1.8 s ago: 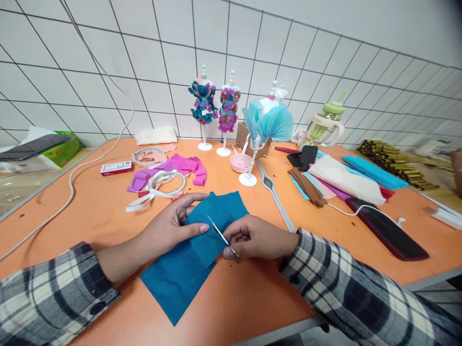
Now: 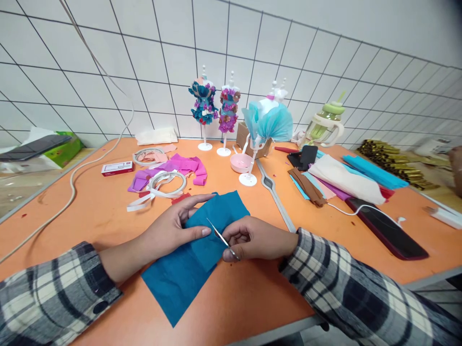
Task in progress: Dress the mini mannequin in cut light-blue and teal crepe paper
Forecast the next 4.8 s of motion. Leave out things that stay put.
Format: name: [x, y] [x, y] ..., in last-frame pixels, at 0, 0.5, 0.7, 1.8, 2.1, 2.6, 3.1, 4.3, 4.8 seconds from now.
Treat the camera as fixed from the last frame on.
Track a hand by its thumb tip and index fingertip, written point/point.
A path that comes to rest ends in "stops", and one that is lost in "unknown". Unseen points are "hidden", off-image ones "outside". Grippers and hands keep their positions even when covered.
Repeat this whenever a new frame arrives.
left hand: [215, 228]/[215, 198] [215, 230]/[216, 199] [215, 230]/[217, 199] [216, 233]/[219, 201] [217, 234]/[220, 201] [217, 234]/[220, 201] [216, 235]/[220, 201] [217, 224]/[210, 226] [215, 222]/[210, 227]

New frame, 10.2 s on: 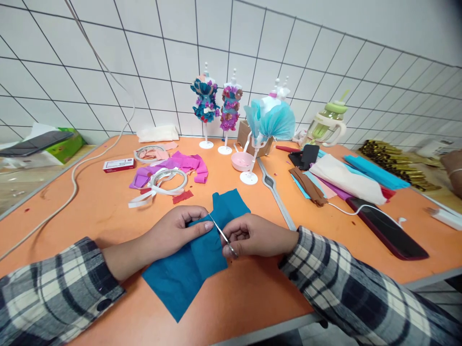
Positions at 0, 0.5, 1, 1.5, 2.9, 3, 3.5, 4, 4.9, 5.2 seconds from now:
small metal scissors: [224, 237] [225, 238] [224, 236] [224, 236] [227, 246] [227, 248] [228, 247] [228, 247] [227, 243] [226, 242]
teal crepe paper sheet: [191, 259] [191, 259] [190, 260] [189, 259] [191, 270] stops
left hand: [216, 224]/[207, 236] [215, 225]/[206, 236] [214, 223]/[206, 235] [213, 219]/[203, 234] [214, 230]/[215, 222] [214, 230]/[211, 229] [215, 234]/[218, 235] [218, 234]/[219, 240] [215, 228]/[223, 232] [215, 230]/[223, 237]
right hand: [220, 266]/[227, 255] [220, 262]/[226, 256] [219, 264]/[225, 252] [218, 263]/[226, 253] [231, 274]/[222, 265] [232, 277]/[223, 265] [231, 278]/[221, 265] [230, 272]/[224, 264] [227, 268]/[225, 256] [228, 269]/[225, 257]

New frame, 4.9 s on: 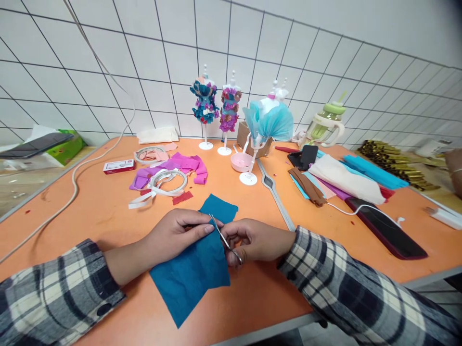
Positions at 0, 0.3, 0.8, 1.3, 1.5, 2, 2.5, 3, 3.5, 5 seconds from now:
small metal scissors: [226, 242] [224, 241] [224, 240] [223, 241] [223, 240] [224, 240] [225, 238] [252, 189] [263, 192] [266, 174]
teal crepe paper sheet: [191, 269] [190, 269] [190, 270] [191, 270] [191, 271] [191, 271] [190, 272] [188, 277] [186, 225] [183, 172]
left hand: [214, 227]/[222, 231] [213, 230]/[221, 236] [213, 231]/[221, 237] [214, 231]/[223, 238] [214, 231]/[224, 237] [214, 232]/[222, 240] [216, 233]/[225, 238] [170, 307]/[203, 234] [163, 227]/[177, 227] [186, 193]/[194, 182]
right hand: [226, 267]/[223, 255] [226, 267]/[223, 256] [226, 268]/[222, 258] [224, 265]/[220, 257] [224, 266]/[221, 258] [224, 261]/[220, 258] [220, 259]/[221, 258] [247, 204]/[249, 195] [256, 212]/[255, 197] [231, 209]/[226, 209]

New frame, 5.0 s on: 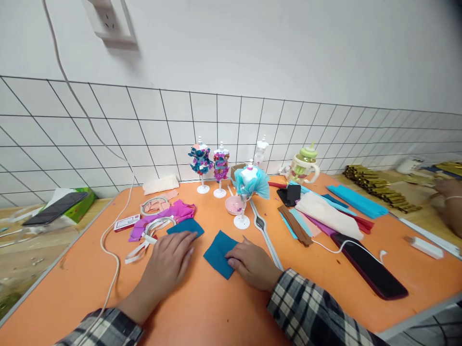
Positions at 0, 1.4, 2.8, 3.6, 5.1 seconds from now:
teal crepe paper strip: [221, 254] [217, 281] [210, 267] [215, 260] [220, 267]
left hand: [190, 251]/[196, 238] [204, 315]/[218, 263] [203, 278]/[196, 271] [195, 282]/[192, 278] [199, 282]/[203, 287]
right hand: [229, 261]/[225, 260] [237, 246]/[233, 248] [219, 253]/[211, 242] [248, 269]/[236, 259] [227, 290]/[225, 287]

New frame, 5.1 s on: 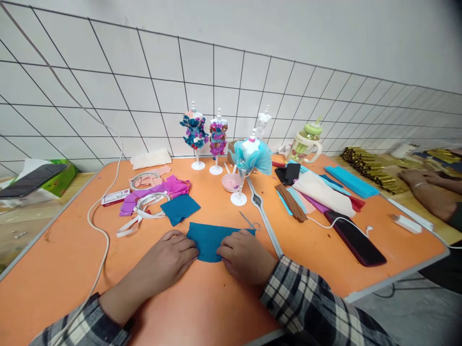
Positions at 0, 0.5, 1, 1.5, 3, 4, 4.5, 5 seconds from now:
left hand: [195, 254]/[198, 258] [199, 268]/[197, 252] [194, 245]/[192, 250] [222, 287]/[223, 247] [222, 280]/[223, 249] [221, 278]/[224, 248] [214, 278]/[210, 241] [176, 249]/[184, 249]
right hand: [222, 261]/[221, 258] [222, 253]/[222, 254] [223, 247]/[220, 241] [223, 245]/[221, 241] [236, 255]/[232, 240] [237, 261]/[228, 246] [220, 283]/[217, 245] [228, 257]/[222, 246]

